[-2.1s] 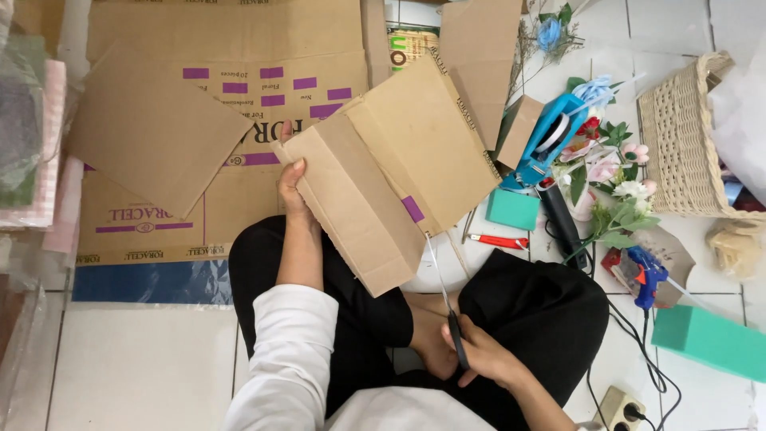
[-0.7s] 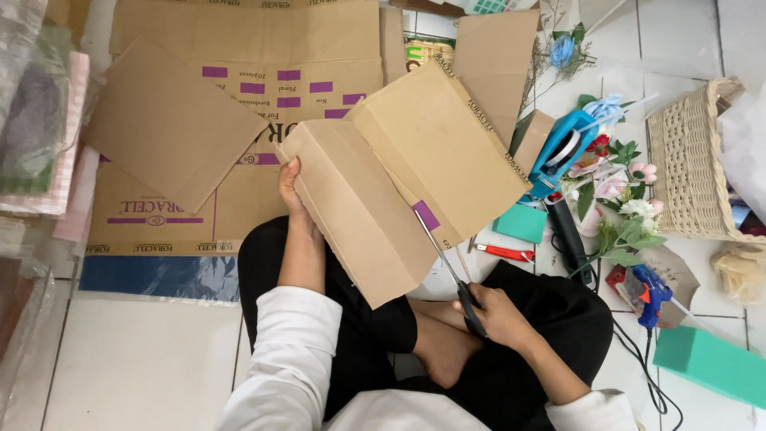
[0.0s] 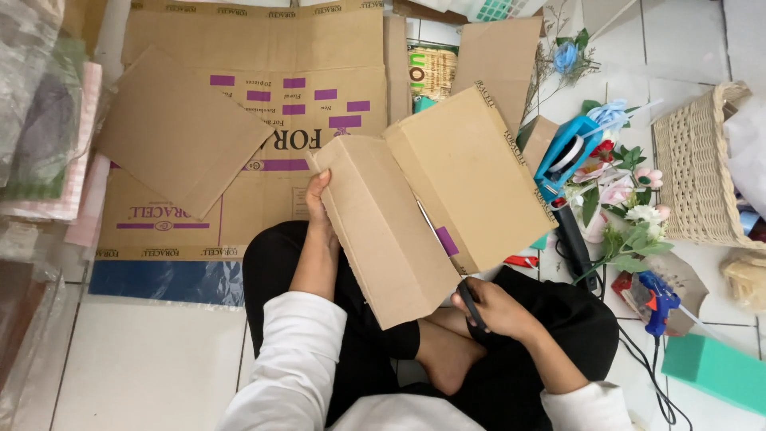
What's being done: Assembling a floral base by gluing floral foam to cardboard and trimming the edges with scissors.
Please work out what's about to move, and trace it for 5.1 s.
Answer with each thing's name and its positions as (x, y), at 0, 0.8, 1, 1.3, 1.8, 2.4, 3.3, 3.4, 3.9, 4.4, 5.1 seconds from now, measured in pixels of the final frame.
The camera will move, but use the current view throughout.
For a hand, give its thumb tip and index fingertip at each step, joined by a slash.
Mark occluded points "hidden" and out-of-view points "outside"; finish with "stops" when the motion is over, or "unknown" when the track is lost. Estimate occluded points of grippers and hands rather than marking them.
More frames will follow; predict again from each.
green floral foam block wrapped in cardboard: (383, 227) (375, 222) (363, 215) (377, 219) (379, 216) (379, 220) (406, 243) (407, 245) (419, 256) (418, 261) (438, 217)
black-handled scissors: (457, 273) (489, 319) (544, 318) (452, 280) (430, 259) (445, 247) (454, 231) (455, 234) (459, 231) (461, 215) hidden
cardboard panel with purple mark and printed tape edge: (472, 177) (457, 169) (452, 149) (453, 165) (451, 155) (468, 153) (498, 178) (502, 182) (504, 200) (514, 207) (514, 207)
left hand: (328, 171)/(341, 162) (316, 172)/(320, 132) (302, 175)/(302, 134) (335, 176)/(340, 151) (337, 176)/(320, 137) (320, 170)/(326, 134) (363, 186)/(357, 146) (364, 187)/(361, 148) (382, 172)/(394, 159) (390, 172)/(405, 163) (439, 244)/(395, 154)
right hand: (451, 293)/(463, 302) (495, 330)/(488, 351) (549, 336)/(555, 354) (446, 300)/(453, 316) (419, 278)/(438, 295) (439, 269)/(458, 277) (446, 247)/(465, 264) (447, 250)/(465, 266) (450, 245)/(465, 267) (450, 225)/(456, 249) (419, 250)/(464, 175)

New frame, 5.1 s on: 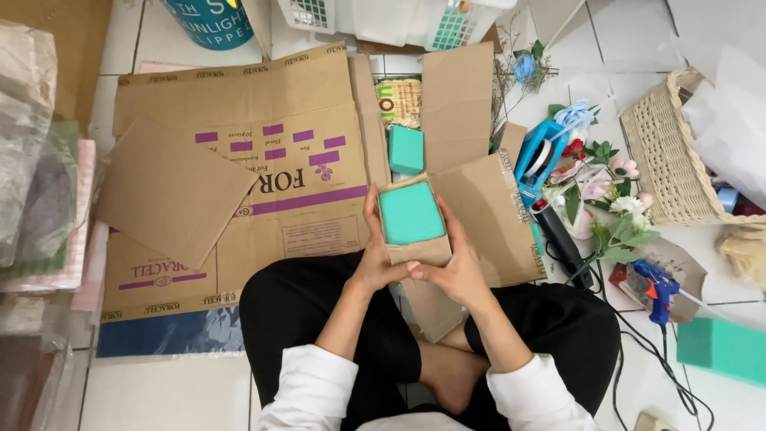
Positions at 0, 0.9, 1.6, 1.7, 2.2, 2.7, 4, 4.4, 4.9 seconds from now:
green floral foam block wrapped in cardboard: (416, 239) (433, 252) (399, 192) (385, 183) (325, 226) (338, 228) (343, 230) (346, 231) (350, 217)
black-handled scissors: hidden hidden (438, 253) (433, 251) (443, 263) (428, 270) (428, 260) (429, 256) (460, 252)
left hand: (422, 265)/(370, 185) (424, 263)/(421, 205) (409, 220)/(356, 156) (411, 214)/(357, 151) (380, 244)/(376, 197) (399, 246)/(392, 198) (403, 246)/(397, 200) stops
right hand: (401, 274)/(437, 196) (449, 271)/(443, 217) (464, 230)/(467, 228) (449, 264)/(450, 258) (439, 275)/(441, 282) (413, 303)/(432, 304) (416, 285)/(435, 294) (423, 275)/(438, 286) (443, 268)/(452, 287)

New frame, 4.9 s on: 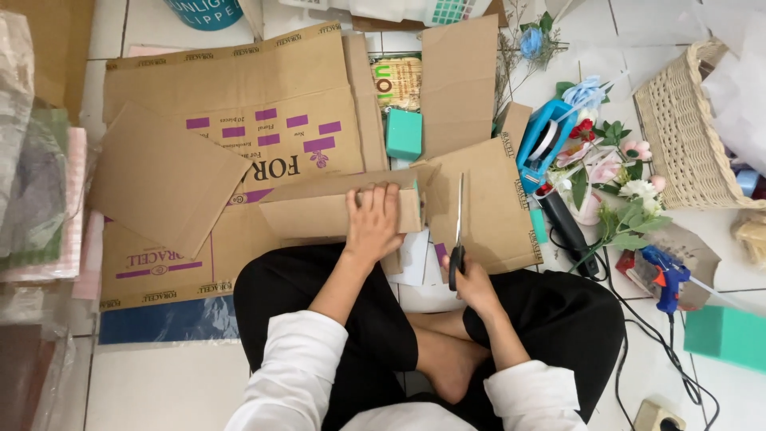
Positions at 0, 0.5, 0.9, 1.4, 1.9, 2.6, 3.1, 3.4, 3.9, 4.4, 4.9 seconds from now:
green floral foam block wrapped in cardboard: (343, 205) (350, 180) (338, 181) (341, 181) (340, 183) (347, 186) (357, 189) (357, 188) (366, 189) (392, 189) (414, 209)
black-handled scissors: (458, 239) (441, 258) (401, 261) (406, 256) (416, 248) (422, 242) (429, 230) (428, 232) (442, 228) (457, 219) (477, 229)
left hand: (400, 232)/(393, 183) (362, 206)/(370, 189) (369, 197)/(381, 190) (381, 202)/(393, 190) (383, 203)/(393, 192) (385, 208)/(397, 197) (377, 217)/(390, 195) (374, 220)/(386, 194) (379, 222)/(382, 189) (391, 217)/(377, 165) (418, 238)/(393, 185)
right hand: (441, 256)/(451, 275) (433, 276)/(419, 281) (406, 274)/(378, 299) (396, 266)/(389, 289) (405, 255)/(401, 280) (407, 246)/(405, 270) (410, 240)/(421, 255) (414, 247)/(421, 266) (428, 247)/(439, 254) (439, 254)/(462, 248) (461, 272)/(485, 262)

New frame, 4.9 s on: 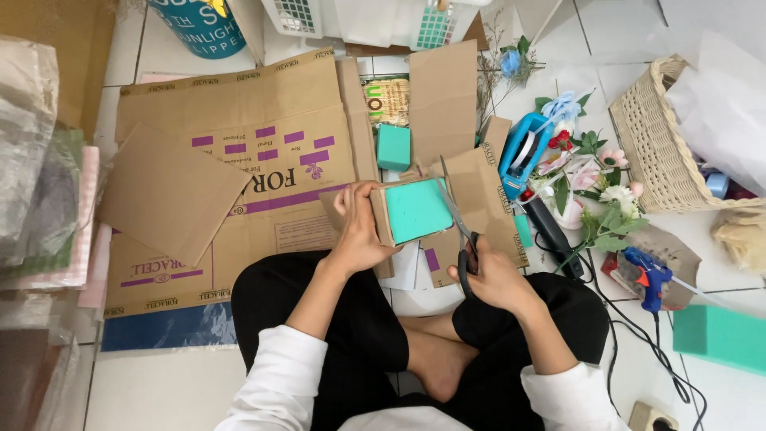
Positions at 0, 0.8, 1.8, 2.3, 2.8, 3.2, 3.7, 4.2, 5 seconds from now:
green floral foam block wrapped in cardboard: (401, 212) (428, 231) (427, 231) (434, 240) (432, 237) (434, 246) (436, 258) (439, 261) (445, 265)
black-handled scissors: (461, 230) (499, 228) (495, 236) (493, 242) (496, 241) (514, 243) (533, 253) (524, 255) (518, 259)
left hand: (405, 239)/(380, 189) (421, 267)/(399, 203) (423, 266)/(395, 207) (434, 267)/(402, 216) (428, 269)/(396, 215) (426, 282)/(409, 216) (419, 290)/(418, 218) (418, 291)/(421, 221) (422, 295)/(435, 223)
right hand: (448, 272)/(471, 263) (504, 266)/(526, 256) (489, 280)/(512, 266) (482, 295)/(506, 271) (489, 280)/(515, 274) (516, 288)/(545, 261) (548, 301)/(575, 266) (535, 302)/(567, 271) (525, 300)/(560, 277)

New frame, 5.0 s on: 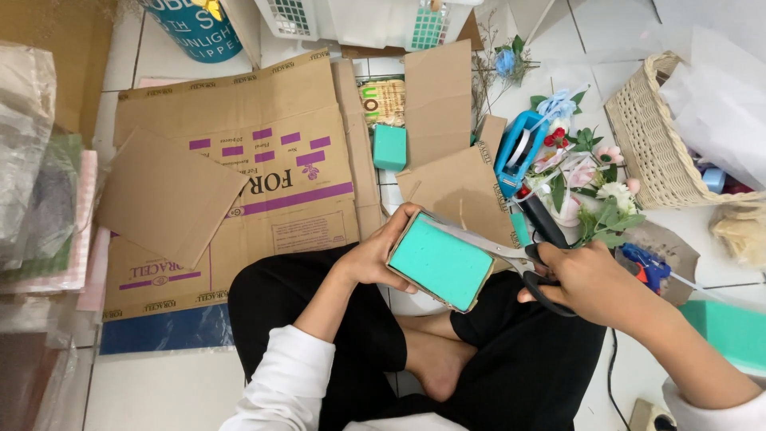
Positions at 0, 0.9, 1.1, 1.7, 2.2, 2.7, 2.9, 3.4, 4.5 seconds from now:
green floral foam block wrapped in cardboard: (438, 261) (424, 278) (424, 280) (427, 291) (428, 291) (436, 309) (435, 311) (435, 295) (435, 237)
black-handled scissors: (512, 255) (498, 229) (500, 229) (516, 239) (520, 246) (496, 257) (491, 255) (516, 222) hidden
left hand: (416, 292)/(428, 219) (393, 255)/(424, 246) (394, 260)/(425, 253) (376, 289)/(403, 288) (402, 273)/(431, 275) (402, 282)/(429, 288) (401, 282)/(431, 283) (400, 270)/(420, 256) (433, 255)/(411, 199)
right hand: (521, 296)/(554, 272) (517, 289)/(540, 245) (516, 287)/(540, 248) (530, 293)/(566, 259) (540, 289)/(573, 262) (524, 321)/(544, 268) (516, 318)/(538, 273) (524, 256)/(557, 252) (437, 255)/(457, 197)

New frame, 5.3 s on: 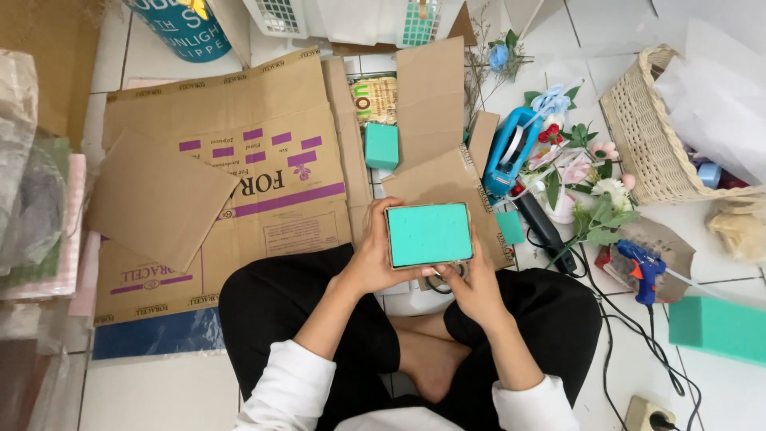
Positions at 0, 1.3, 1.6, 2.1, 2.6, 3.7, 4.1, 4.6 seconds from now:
green floral foam block wrapped in cardboard: (429, 236) (429, 228) (431, 228) (431, 230) (421, 237) (436, 229) (448, 218) (440, 225)
left hand: (432, 274)/(401, 203) (433, 206)/(392, 192) (440, 210)/(398, 188) (440, 202)/(394, 191) (414, 197)/(376, 196) (444, 187)/(399, 184) (459, 196)/(418, 180) (443, 187)/(411, 185)
right hand: (435, 263)/(471, 220) (447, 213)/(436, 217) (446, 208)/(435, 219) (429, 221)/(424, 236) (489, 190)/(489, 194) (466, 209)/(455, 209) (463, 206)/(452, 217) (420, 259)/(446, 224)

